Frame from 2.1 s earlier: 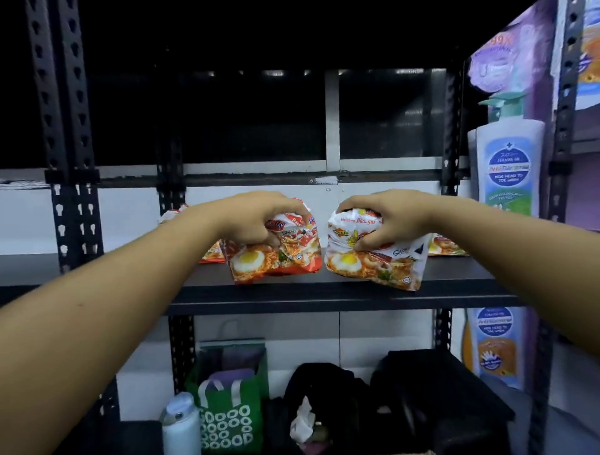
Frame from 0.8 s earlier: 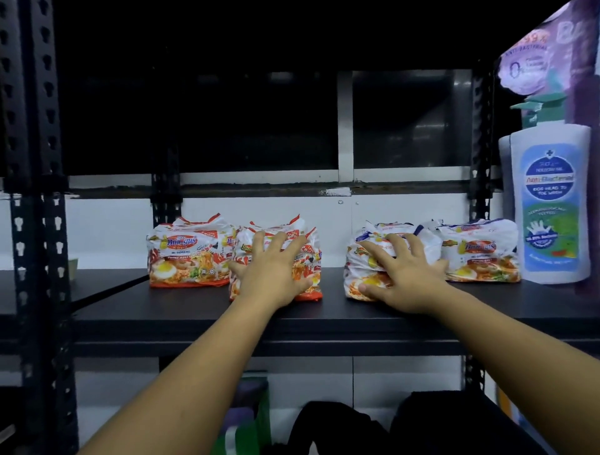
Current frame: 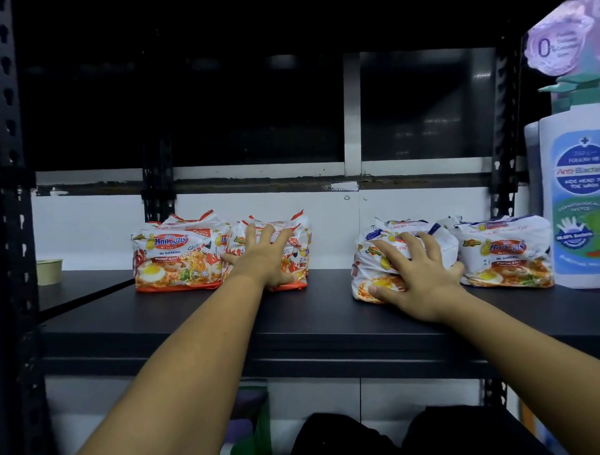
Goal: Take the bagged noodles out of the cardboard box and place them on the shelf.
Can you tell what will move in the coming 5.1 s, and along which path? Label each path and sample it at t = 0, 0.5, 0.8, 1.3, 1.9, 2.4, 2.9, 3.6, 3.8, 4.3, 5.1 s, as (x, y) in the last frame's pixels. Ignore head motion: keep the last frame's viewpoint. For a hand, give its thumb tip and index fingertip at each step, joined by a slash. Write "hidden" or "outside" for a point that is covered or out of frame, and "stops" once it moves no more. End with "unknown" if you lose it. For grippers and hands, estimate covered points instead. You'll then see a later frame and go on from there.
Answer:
blue and white noodle pack: (403, 263) (399, 262) (406, 260) (414, 256) (417, 255) (412, 256) (412, 256) (412, 256) hidden hidden hidden
left hand: (297, 278)/(289, 228) (322, 265)/(311, 216) (372, 301)/(353, 282) (373, 303)/(357, 294) (373, 305)/(355, 296) (364, 304)/(360, 299) (356, 321)/(345, 349) outside outside outside outside
right hand: (369, 285)/(375, 238) (370, 280)/(378, 228) (380, 278)/(395, 229) (394, 277)/(406, 233) (392, 272)/(403, 223) (382, 308)/(378, 308) (384, 317)/(383, 323) outside outside outside outside

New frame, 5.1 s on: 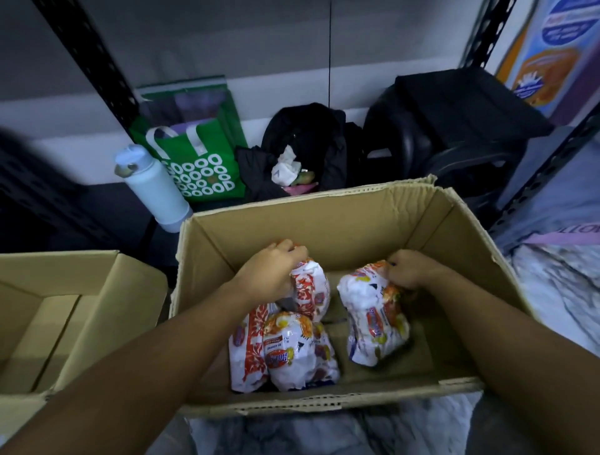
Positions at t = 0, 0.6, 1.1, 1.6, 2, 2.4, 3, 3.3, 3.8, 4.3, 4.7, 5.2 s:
red and white noodle pack: (306, 289) (313, 289) (315, 290) (328, 288) (327, 297) (337, 275) (310, 288) (312, 286) (313, 285) (318, 286) (299, 263) outside
blue and white noodle pack: (373, 312) (374, 315) (374, 323) (384, 325) (387, 329) (404, 314) (380, 313) (375, 306) (375, 302) (384, 300) (401, 280) hidden
left hand: (287, 281)/(300, 260) (291, 287)/(291, 257) (313, 287)/(330, 269) (304, 271)/(308, 278) (348, 300)/(317, 264) (331, 291)/(339, 264) (324, 311)/(338, 271) (328, 312)/(341, 270) (337, 305)/(342, 269) (330, 308)/(340, 273) (316, 279)/(316, 241) (196, 39)/outside
right hand: (382, 271)/(391, 279) (374, 308)/(345, 273) (383, 311)/(360, 277) (372, 325)/(359, 285) (361, 309)/(393, 314) (387, 319)/(388, 277) (359, 333)/(338, 280) (365, 327)/(341, 278) (354, 308)/(351, 272) (360, 303)/(349, 267) (370, 276)/(360, 233) (379, 29)/outside

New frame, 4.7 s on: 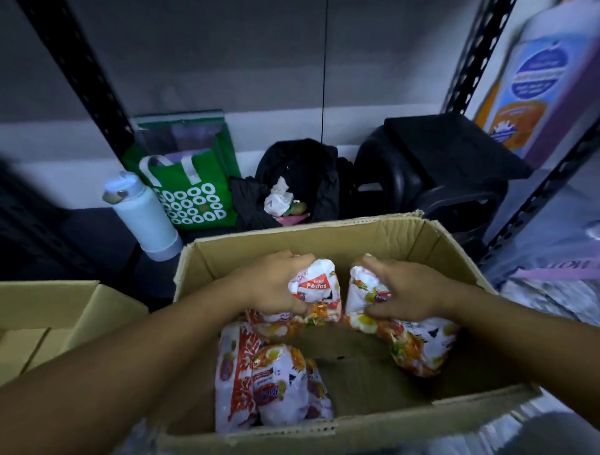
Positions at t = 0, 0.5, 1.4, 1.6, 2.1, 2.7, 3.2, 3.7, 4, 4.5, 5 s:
red and white noodle pack: (293, 298) (222, 115) outside outside outside outside outside outside outside stops
blue and white noodle pack: (398, 317) outside outside outside outside outside outside outside outside outside outside
left hand: (310, 315)/(310, 275) (212, 83)/outside outside outside outside outside outside outside outside outside outside
right hand: (365, 312)/(355, 266) (391, 84)/outside outside outside outside outside outside outside outside outside outside

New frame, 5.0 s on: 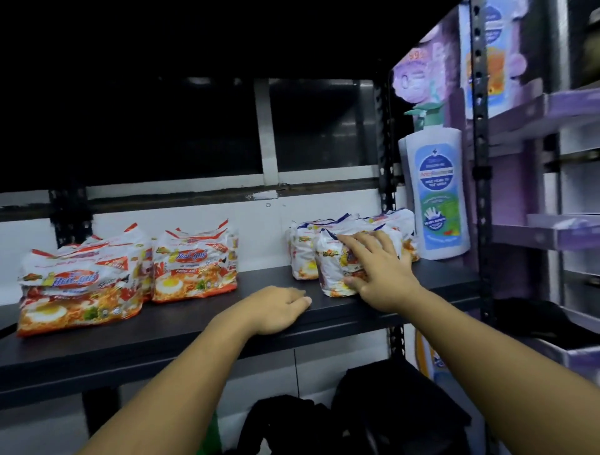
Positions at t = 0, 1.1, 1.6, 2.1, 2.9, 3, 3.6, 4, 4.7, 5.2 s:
blue and white noodle pack: (359, 260) (395, 247) (398, 245) (399, 253) stops
left hand: (309, 298)/(305, 292) (350, 288)/(338, 279) (351, 288)/(340, 282) (350, 288)/(339, 295) (325, 373)/(323, 348) (318, 428)/(318, 402) outside outside outside outside
right hand: (345, 274)/(342, 230) (388, 264)/(381, 228) (383, 257)/(387, 217) (359, 287)/(352, 281) (364, 364)/(351, 330) (361, 431)/(343, 388) outside outside outside outside

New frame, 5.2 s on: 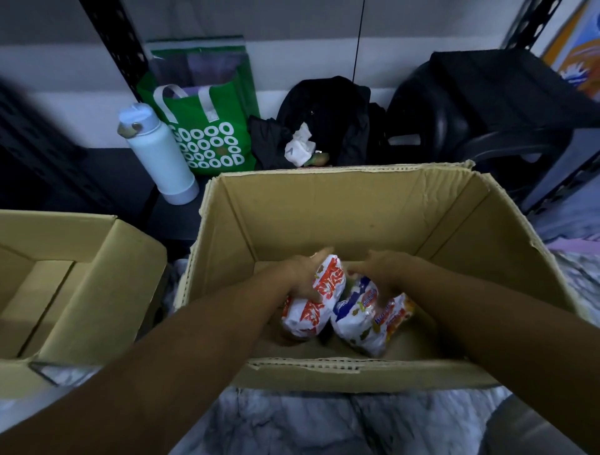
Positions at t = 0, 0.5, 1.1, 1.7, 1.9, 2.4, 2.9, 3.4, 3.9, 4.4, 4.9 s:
red and white noodle pack: (313, 296) (296, 271) (301, 270) (297, 260) (298, 259) (293, 273) (251, 208) hidden hidden outside outside
blue and white noodle pack: (369, 317) (377, 308) (371, 298) (365, 271) (363, 269) (367, 273) (425, 223) hidden hidden hidden hidden
left hand: (321, 300)/(326, 248) (288, 262)/(271, 252) (299, 290)/(321, 246) (314, 296)/(333, 249) (316, 287)/(332, 249) (308, 288)/(322, 251) (286, 232)/(322, 141) unknown
right hand: (380, 309)/(351, 272) (367, 299)/(388, 280) (367, 305)/(347, 255) (364, 294)/(338, 255) (362, 291)/(339, 256) (356, 283)/(335, 248) (394, 240)/(372, 152) unknown

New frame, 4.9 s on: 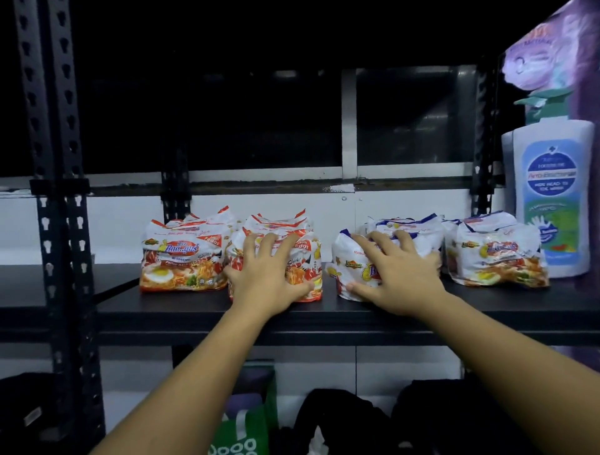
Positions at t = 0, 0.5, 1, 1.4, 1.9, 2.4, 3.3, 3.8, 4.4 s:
red and white noodle pack: (276, 266) (268, 258) stops
blue and white noodle pack: (382, 267) (382, 264) (384, 264) (407, 262) (419, 261) (416, 248) (423, 229) (423, 229) (428, 241)
left hand: (313, 281)/(294, 232) (305, 276)/(287, 228) (320, 278)/(309, 235) (350, 293)/(342, 284) (351, 293)/(345, 287) (347, 296)/(339, 284) (389, 193)/(376, 206) (454, 193)/(431, 205) (460, 241)/(426, 225)
right hand: (348, 283)/(356, 231) (350, 281)/(356, 233) (353, 284)/(358, 234) (380, 280)/(385, 231) (394, 275)/(400, 229) (395, 272)/(410, 224) (492, 176)/(487, 205) (534, 190)/(528, 216) (487, 226)/(478, 218)

